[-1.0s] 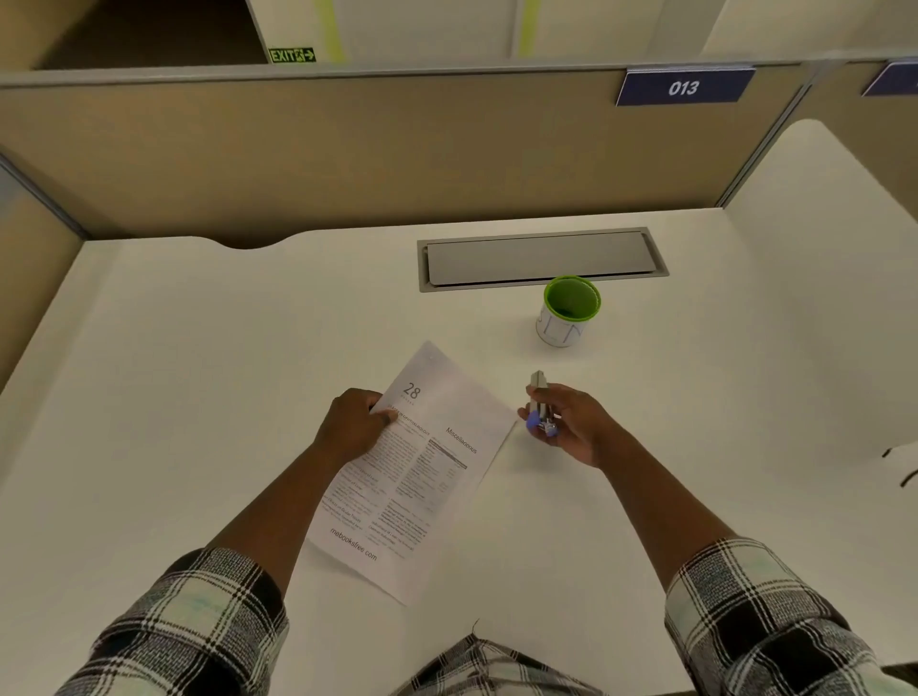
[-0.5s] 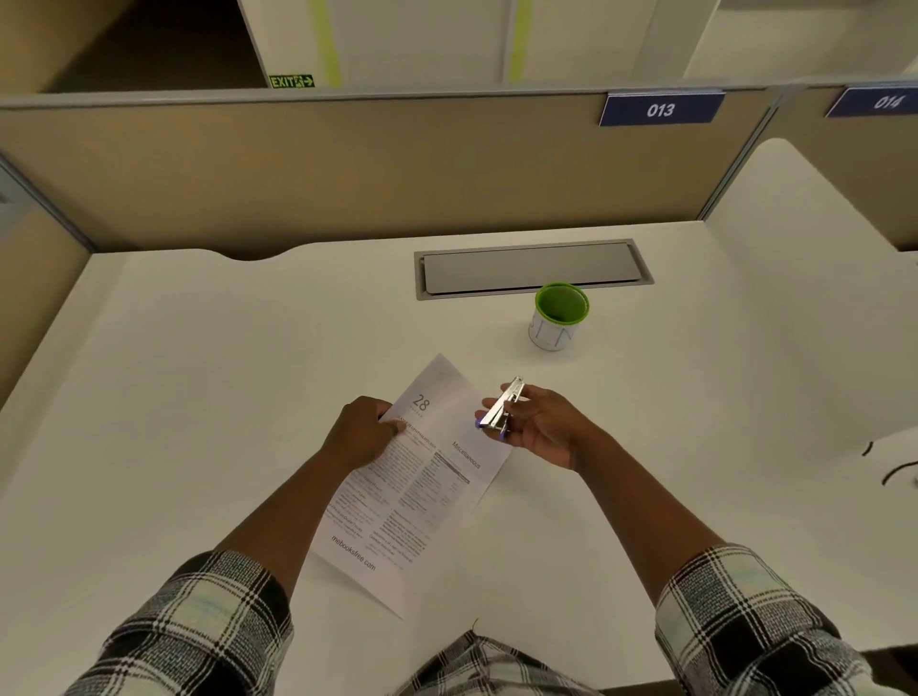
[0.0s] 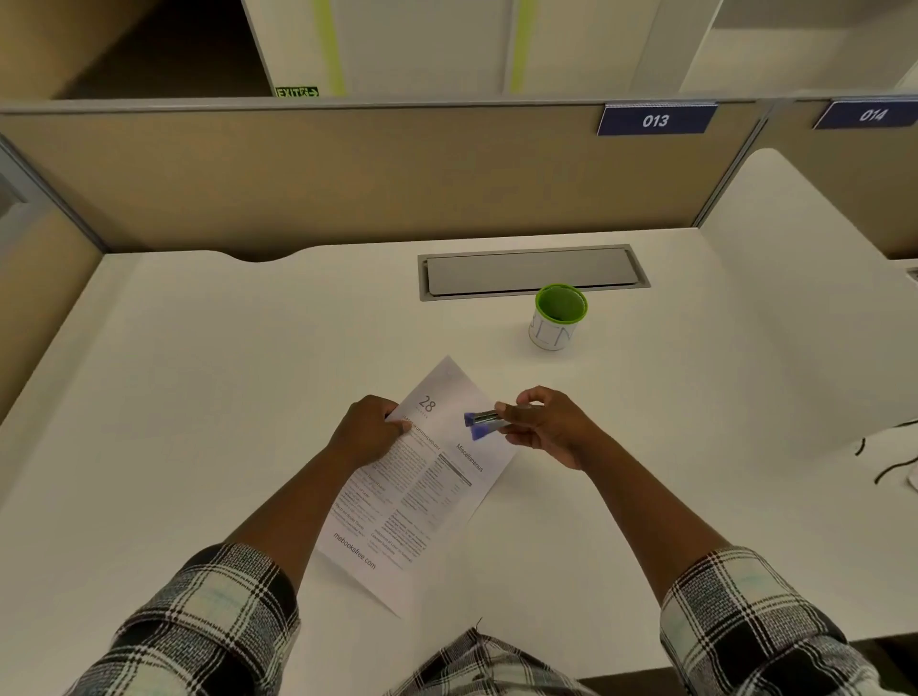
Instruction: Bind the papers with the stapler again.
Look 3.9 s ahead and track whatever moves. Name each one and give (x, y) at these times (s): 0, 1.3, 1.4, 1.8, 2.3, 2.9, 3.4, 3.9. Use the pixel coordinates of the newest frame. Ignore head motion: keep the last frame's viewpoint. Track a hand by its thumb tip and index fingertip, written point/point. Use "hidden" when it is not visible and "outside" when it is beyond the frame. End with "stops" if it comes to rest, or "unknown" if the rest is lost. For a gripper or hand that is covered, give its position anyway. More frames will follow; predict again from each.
stack of printed papers: (417, 481) (427, 484) (425, 484) (427, 480) (427, 478) (426, 476) (420, 456) (408, 435)
small blue and silver stapler: (488, 422) (494, 380) (491, 384) (487, 385) (485, 382) (484, 383) (505, 377) (528, 396)
left hand: (409, 425)/(400, 436) (416, 427)/(403, 444) (418, 425)/(408, 441) (419, 422)/(405, 439) (421, 420)/(409, 437) (417, 418)/(406, 434) (406, 406)/(394, 420) (377, 396)/(382, 396)
right hand: (496, 405)/(512, 405) (479, 388)/(488, 378) (476, 392)/(485, 379) (474, 393)/(479, 372) (475, 386)/(480, 377) (475, 389)/(481, 383) (499, 386)/(506, 380) (521, 395)/(540, 407)

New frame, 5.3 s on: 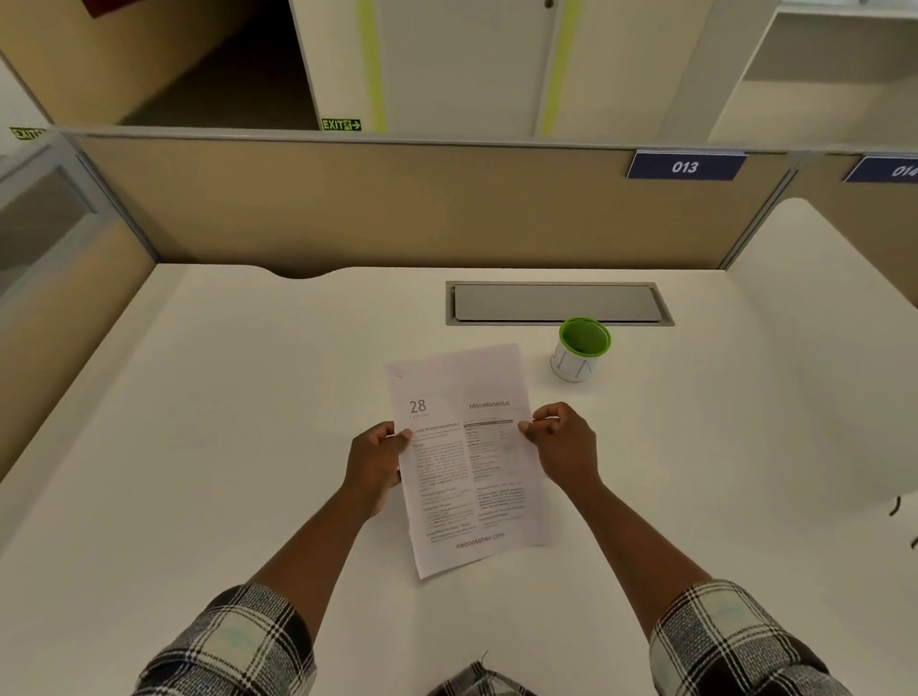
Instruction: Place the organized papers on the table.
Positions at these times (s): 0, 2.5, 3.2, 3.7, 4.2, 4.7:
stack of printed papers: (468, 459) (453, 458) (459, 437) (462, 408) (457, 409) (443, 408)
right hand: (522, 423)/(535, 423) (524, 394)/(525, 410) (515, 384)/(496, 386) (506, 395)/(504, 380) (505, 415)/(503, 397) (494, 402)/(493, 403)

